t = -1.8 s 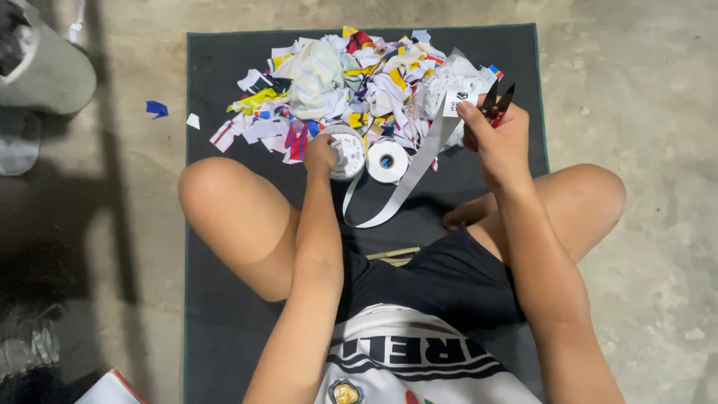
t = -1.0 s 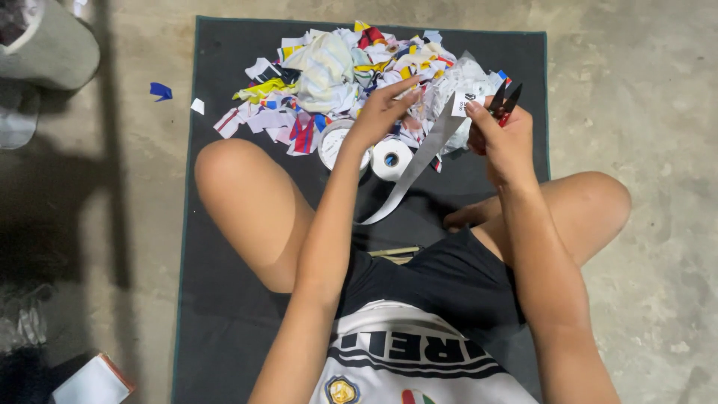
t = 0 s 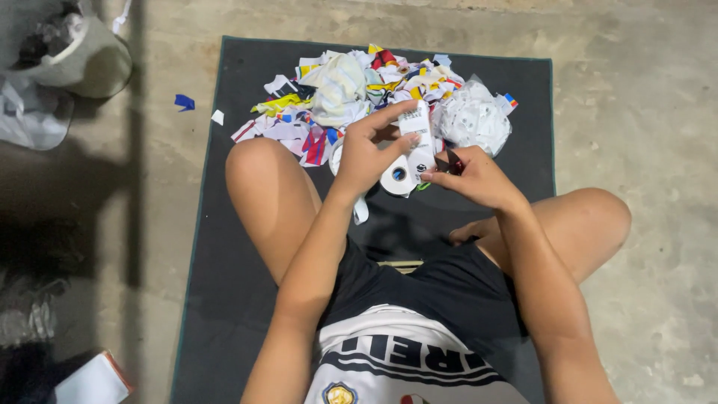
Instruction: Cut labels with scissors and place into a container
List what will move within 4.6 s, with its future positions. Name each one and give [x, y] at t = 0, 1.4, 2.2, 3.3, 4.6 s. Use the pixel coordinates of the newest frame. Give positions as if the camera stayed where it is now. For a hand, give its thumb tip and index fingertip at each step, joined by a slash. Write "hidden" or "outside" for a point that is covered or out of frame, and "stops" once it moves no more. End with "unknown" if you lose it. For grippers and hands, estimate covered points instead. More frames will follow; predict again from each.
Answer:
red-handled thread snips: [451, 164] [465, 159] [460, 164] stops
white printed label ribbon: [418, 144] [436, 168] [441, 172] stops
left hand: [417, 137]/[413, 100] [442, 173]/[453, 128] [442, 176]/[454, 133] stops
right hand: [429, 175]/[436, 179] [460, 154]/[467, 166] [450, 155]/[464, 171] [458, 158]/[467, 176] [448, 158]/[466, 177]

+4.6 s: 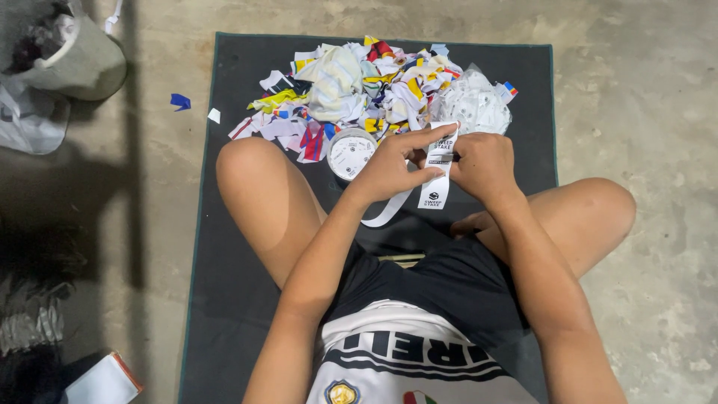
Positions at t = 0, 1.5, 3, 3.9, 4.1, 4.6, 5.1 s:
red-handled thread snips: [453, 157] [453, 158] [482, 124] [502, 109] [506, 110] [497, 113] [496, 112]
white printed label ribbon: [438, 164] [441, 148] [438, 132] [427, 147] stops
cut white label: hidden hidden [433, 175] [375, 139] [354, 156] stops
left hand: [438, 171]/[450, 127] [438, 173]/[451, 129] [435, 164]/[449, 116] [385, 138]/[381, 127] [355, 149]/[347, 143] [341, 158]/[337, 166] [350, 154]/[342, 164]
right hand: [443, 149]/[462, 167] [442, 147]/[461, 169] [454, 126]/[452, 130] [463, 111]/[467, 113] [469, 108]/[473, 112] [462, 114]/[468, 117] [460, 114]/[466, 117]

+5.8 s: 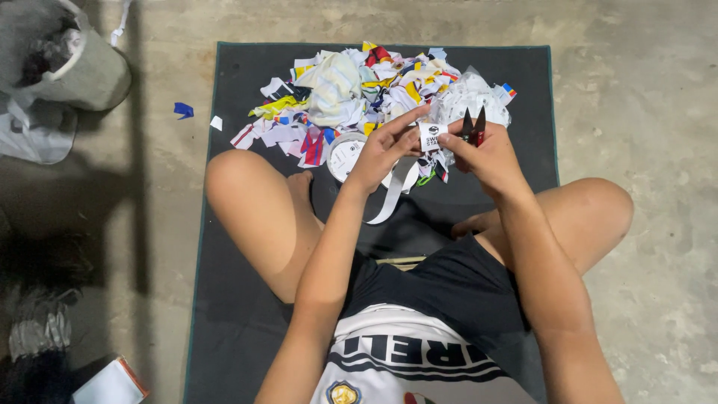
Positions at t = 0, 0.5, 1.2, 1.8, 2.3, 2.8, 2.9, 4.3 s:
red-handled thread snips: [472, 130] [437, 157] [463, 128] [474, 126] [475, 124] [461, 123] [459, 123] [450, 142]
white printed label ribbon: [426, 139] [396, 155] [415, 147] [437, 152] [433, 142] [421, 152] [420, 148] [432, 149]
left hand: [417, 135]/[424, 108] [401, 154]/[397, 117] [419, 160]/[431, 88] [436, 153]/[449, 112] [434, 151]/[444, 111] [425, 146]/[435, 109] [426, 148]/[436, 107] [438, 158]/[448, 106]
right hand: [441, 137]/[445, 136] [418, 173]/[414, 169] [451, 134]/[445, 130] [444, 132]/[444, 134] [442, 134]/[443, 133] [440, 131]/[443, 122] [443, 131]/[446, 128] [453, 147]/[459, 154]

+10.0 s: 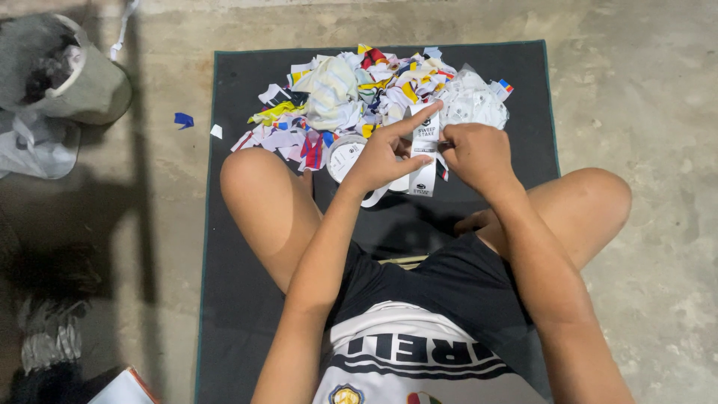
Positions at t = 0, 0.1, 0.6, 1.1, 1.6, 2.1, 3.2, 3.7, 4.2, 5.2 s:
red-handled thread snips: [444, 141] [450, 140] [470, 118] [516, 97] [508, 102] [495, 106] [480, 106] [434, 112] [417, 138] [448, 144]
white printed label ribbon: [424, 146] [423, 143] [429, 129] [446, 122] [437, 142] [427, 141] [416, 149] [402, 124] [388, 148] [411, 173]
cut white label: hidden hidden [425, 174] [408, 136] [354, 161] [354, 159] hidden hidden hidden hidden
left hand: [432, 160]/[438, 103] [427, 159]/[432, 106] [436, 164]/[442, 107] [414, 143]/[408, 97] [357, 161]/[347, 159] [348, 160]/[336, 163] [390, 189]/[377, 175] [391, 152]/[391, 121] [369, 128]/[380, 110] [414, 178]/[412, 127]
right hand: [448, 141]/[453, 151] [447, 134]/[458, 148] [443, 123]/[445, 131] [481, 94]/[485, 98] [474, 100]/[480, 104] [464, 101]/[471, 107] [451, 105]/[458, 108] [409, 119]/[418, 116] [398, 155]/[406, 151] [423, 156]/[427, 147]

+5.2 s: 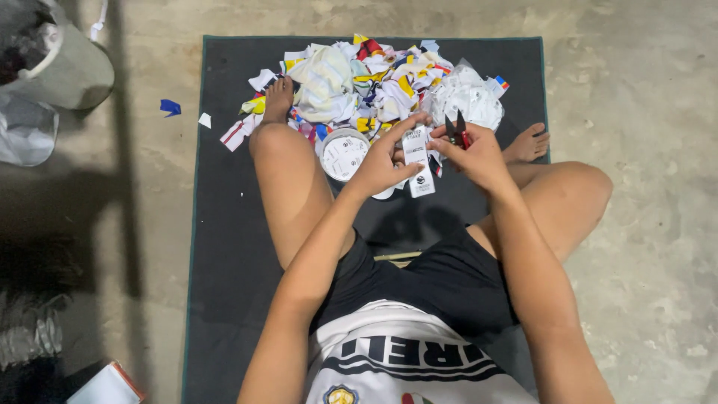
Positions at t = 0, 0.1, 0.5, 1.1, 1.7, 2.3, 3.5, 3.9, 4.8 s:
red-handled thread snips: [457, 131] [454, 130] [444, 130] [454, 124] [441, 142] [430, 150] stops
left hand: [421, 165]/[422, 112] [422, 168]/[424, 115] [416, 163]/[417, 116] [405, 150]/[405, 119] [420, 164]/[420, 121] [422, 165]/[425, 119] [421, 168]/[425, 123] [420, 169]/[424, 126] [419, 171]/[423, 129]
right hand: [430, 143]/[434, 133] [429, 145]/[433, 136] [421, 147]/[425, 138] [436, 127]/[442, 133] [436, 147]/[449, 155] [435, 152]/[438, 156] [431, 154]/[436, 157] [434, 154]/[433, 153] [429, 154]/[431, 153]

